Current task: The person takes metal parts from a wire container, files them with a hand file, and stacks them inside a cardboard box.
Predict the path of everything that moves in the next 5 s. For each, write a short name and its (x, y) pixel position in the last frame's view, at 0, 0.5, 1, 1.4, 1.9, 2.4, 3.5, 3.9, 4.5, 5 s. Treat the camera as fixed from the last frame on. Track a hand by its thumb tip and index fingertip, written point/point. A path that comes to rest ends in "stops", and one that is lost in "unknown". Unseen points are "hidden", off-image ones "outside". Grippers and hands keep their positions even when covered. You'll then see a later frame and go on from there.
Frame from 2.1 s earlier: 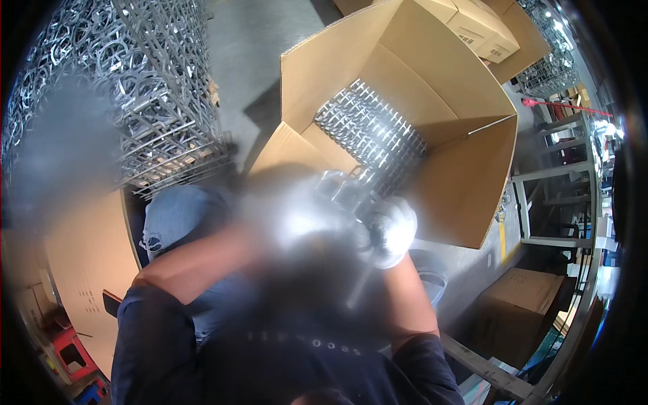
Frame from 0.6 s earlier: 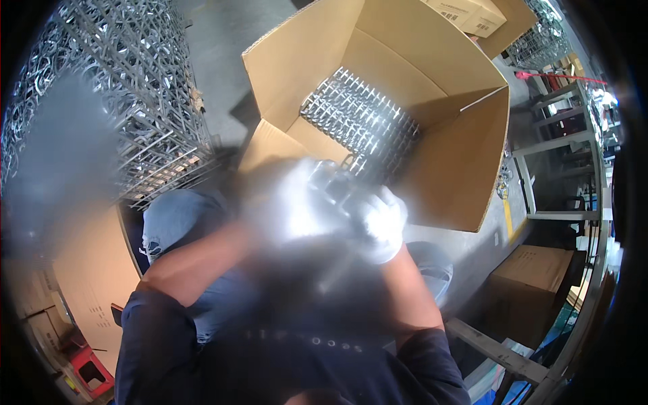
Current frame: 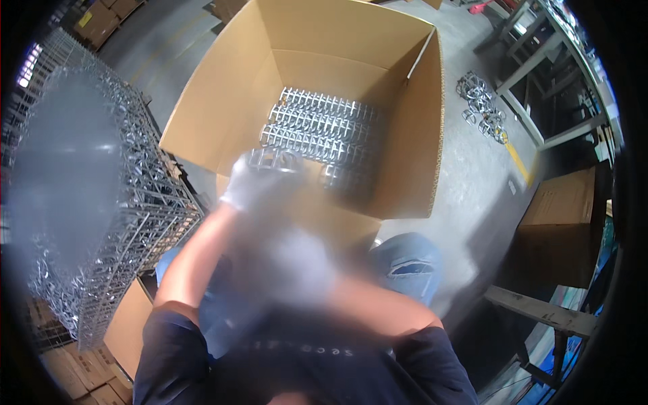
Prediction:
flat metal hand file: hidden hidden hidden hidden hidden hidden (386, 222) (378, 207) hidden hidden
stack of silver metal brackets: (275, 162) (316, 171) (320, 181) (322, 181) (322, 181) (328, 173) hidden hidden hidden hidden
bunch of silver metal ring brackets: hidden hidden hidden hidden hidden hidden (104, 192) (90, 182) (107, 193) (192, 232)
left hand: (286, 179)/(277, 151) (314, 174)/(300, 157) (320, 178)/(303, 167) (316, 165)/(305, 170) (311, 190)/(298, 183) (315, 174)/(309, 170) (116, 199)/(111, 196) (98, 185)/(100, 177) (96, 185)/(102, 184) (192, 232)/(192, 230)
right hand: (260, 268)/(260, 252) (299, 227)/(303, 226) (304, 228)/(305, 226) (305, 229)/(305, 227) (305, 232)/(307, 221) (324, 219)/(318, 207) (379, 233)/(378, 223) (375, 231)/(372, 221) (361, 234)/(356, 225) (258, 195)/(254, 186)

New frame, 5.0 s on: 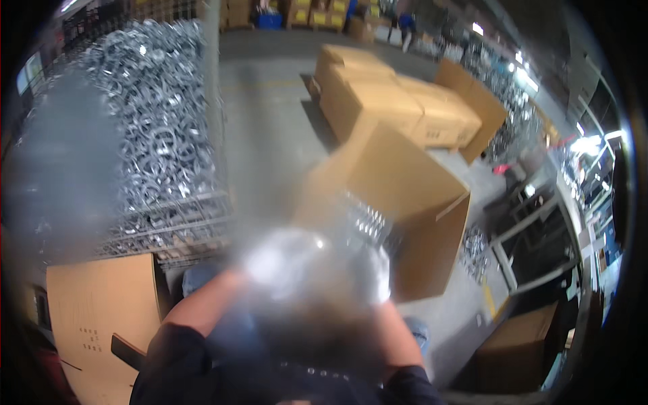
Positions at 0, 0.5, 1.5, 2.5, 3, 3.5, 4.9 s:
flat metal hand file: hidden (412, 244) (407, 274) (386, 240) (396, 239) (399, 239) (351, 265)
bunch of silver metal ring brackets: (304, 253) (353, 251) (325, 261) (331, 262) (340, 260) (341, 261) (320, 246)
left hand: (305, 253)/(303, 252) (330, 268)/(338, 252) (315, 247)/(333, 253) (321, 282)/(338, 251) (333, 273)/(333, 271) (322, 252)/(327, 264) (319, 265)/(321, 250)
right hand: (366, 251)/(356, 246) (370, 262)/(372, 254) (364, 270)/(360, 259) (363, 263)/(364, 262) (373, 261)/(371, 259) (392, 259)/(375, 255) (372, 288)/(359, 271)

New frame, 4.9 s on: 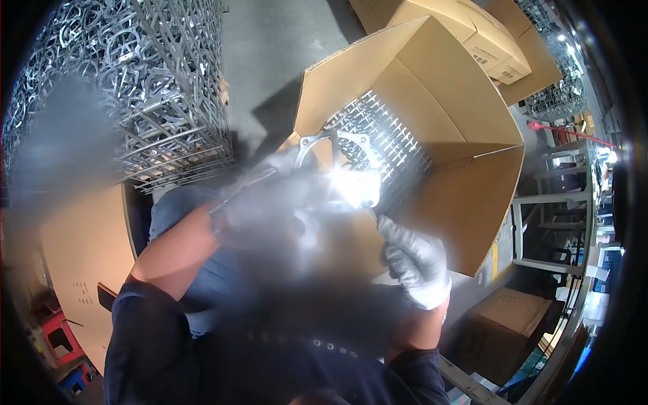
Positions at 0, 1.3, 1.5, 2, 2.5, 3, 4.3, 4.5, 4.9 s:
flat metal hand file: (373, 213) (386, 187) (412, 186) (417, 187) (446, 196) (417, 183) (389, 190) (386, 189) (412, 190)
bunch of silver metal ring brackets: (329, 180) (335, 202) (348, 204) (353, 202) (354, 201) (306, 199) (355, 205) (348, 200) (342, 191)
left hand: (323, 213)/(330, 185) (337, 214)/(342, 205) (338, 226)/(351, 210) (339, 227)/(357, 207) (334, 214)/(341, 210) (321, 174)/(330, 181) (308, 190)/(322, 204) (316, 178)/(334, 196) (328, 175)/(344, 177)
right hand: (395, 253)/(383, 226) (363, 227)/(367, 213) (371, 226)/(375, 219) (376, 228)/(381, 219) (385, 221)/(405, 205) (400, 225)/(383, 215) (397, 213)/(371, 198) (399, 208)/(372, 194) (426, 213)/(392, 184)

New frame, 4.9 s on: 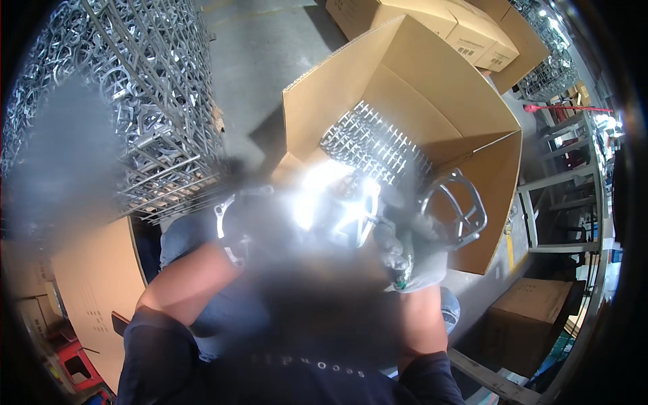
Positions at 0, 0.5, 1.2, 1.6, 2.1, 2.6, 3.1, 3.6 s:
flat metal hand file: (408, 197) (410, 195) (407, 192) (403, 196) (404, 195) (401, 197) (388, 189) hidden
bunch of silver metal ring brackets: (336, 208) (334, 206) (329, 211) (331, 213) (332, 209) (335, 210) (360, 241) (356, 245)
left hand: (320, 193)/(339, 193) (304, 178)/(339, 182) (320, 210)/(351, 189) (293, 190)/(338, 198) (306, 219)/(320, 196) (321, 220)/(335, 200) (332, 227)/(344, 216) (328, 245)/(341, 245)
right hand: (425, 220)/(388, 194) (427, 237)/(373, 210) (416, 236)/(376, 223) (413, 231)/(376, 215) (414, 233)/(377, 223) (412, 238)/(379, 218) (389, 231)/(378, 205) (384, 211)/(362, 211)

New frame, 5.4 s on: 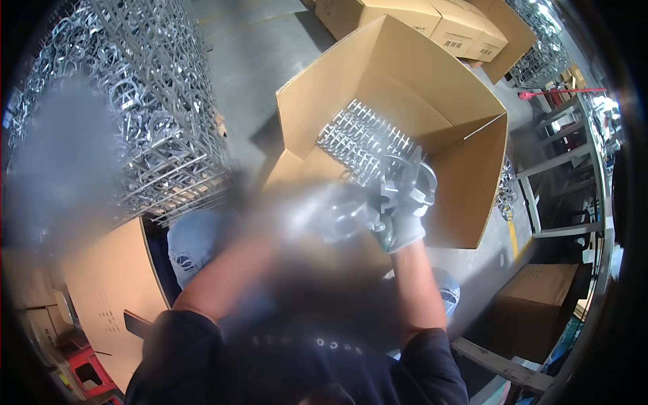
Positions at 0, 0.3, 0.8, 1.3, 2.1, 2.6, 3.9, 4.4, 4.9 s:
flat metal hand file: (409, 180) (412, 182) (402, 169) (438, 167) (421, 154) (368, 192) (335, 219) stops
bunch of silver metal ring brackets: (349, 213) (344, 219) (336, 215) (362, 176) (322, 136) (303, 146) (314, 156) (334, 177) (303, 147)
left hand: (337, 187)/(359, 190) (310, 183)/(354, 193) (309, 170)/(359, 191) (347, 122)/(394, 160) (289, 97)/(348, 106) (252, 120)/(312, 126) (262, 127)/(320, 138) (297, 137)/(347, 155) (264, 119)/(309, 124)
right hand: (407, 177)/(381, 177) (402, 177)/(373, 177) (420, 174)/(395, 184) (451, 181)/(437, 183) (429, 188)/(416, 195) (397, 212)/(377, 209) (392, 207)/(379, 202) (398, 209)/(388, 203) (385, 203)/(378, 197)

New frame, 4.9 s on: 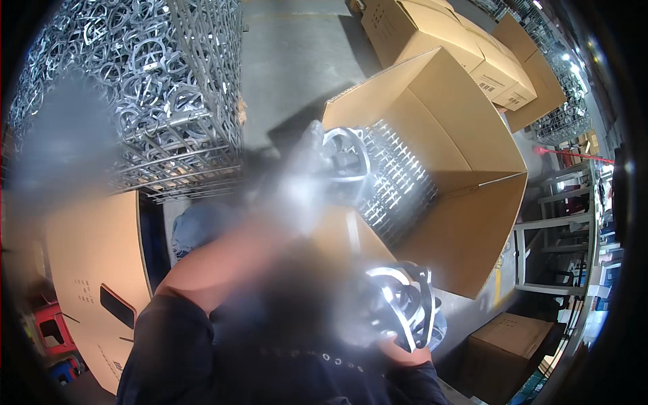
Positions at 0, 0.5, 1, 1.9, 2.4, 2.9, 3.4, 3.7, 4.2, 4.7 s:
flat metal hand file: (354, 243) (349, 237) (447, 230) (450, 214) (434, 202) (431, 202) (437, 201) (424, 204) (422, 202) (415, 201)
bunch of silver metal ring brackets: (342, 167) (328, 156) (356, 187) (398, 246) (385, 251) (386, 242) (388, 242) (383, 229) (378, 229) (379, 224)
left hand: (311, 128)/(353, 144) (290, 122)/(335, 133) (302, 130)/(371, 160) (355, 170)/(392, 195) (355, 187)/(383, 203) (398, 253)/(389, 204) (385, 258)/(384, 198) (378, 238)/(382, 195) (369, 217)/(375, 197) (363, 191)/(381, 201)
right hand: (409, 241)/(402, 232) (410, 233)/(405, 226) (408, 233)/(406, 227) (429, 231)/(415, 220) (389, 238)/(405, 222) (398, 240)/(405, 214) (400, 231)/(414, 216) (388, 231)/(401, 213) (388, 229)/(398, 216) (398, 223)/(395, 228)

